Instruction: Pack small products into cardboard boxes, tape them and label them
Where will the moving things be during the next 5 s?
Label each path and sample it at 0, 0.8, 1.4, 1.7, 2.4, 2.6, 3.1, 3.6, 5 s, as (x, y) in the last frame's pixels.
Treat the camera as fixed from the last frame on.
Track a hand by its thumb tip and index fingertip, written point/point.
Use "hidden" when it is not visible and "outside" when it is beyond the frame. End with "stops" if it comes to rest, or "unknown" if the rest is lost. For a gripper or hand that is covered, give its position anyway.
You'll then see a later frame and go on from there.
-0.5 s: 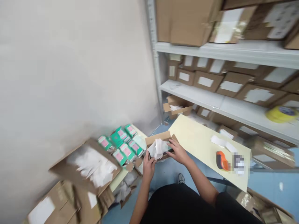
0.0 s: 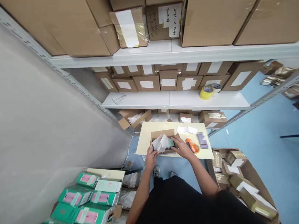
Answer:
small cardboard box: (164, 142) (162, 139) (163, 139) (163, 138) (164, 139) (163, 140) (171, 138) (172, 138) (173, 139)
orange tape dispenser: (192, 146) (192, 146) (192, 146) (192, 146) (192, 146) (192, 146) (190, 144) (190, 145) (179, 139)
left hand: (157, 153)/(159, 152) (152, 141)/(152, 138) (155, 150)/(158, 141) (155, 143)/(157, 141) (156, 137)/(158, 130) (158, 145)/(159, 138) (164, 142)/(167, 137) (165, 143)/(168, 137) (177, 132)/(177, 132)

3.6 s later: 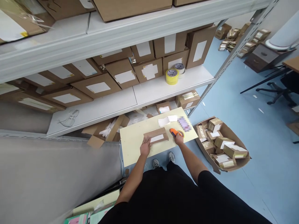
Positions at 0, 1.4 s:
orange tape dispenser: (176, 133) (163, 135)
left hand: (150, 145)/(152, 137) (156, 132)/(157, 131)
right hand: (172, 136)/(175, 132) (163, 140)/(163, 136)

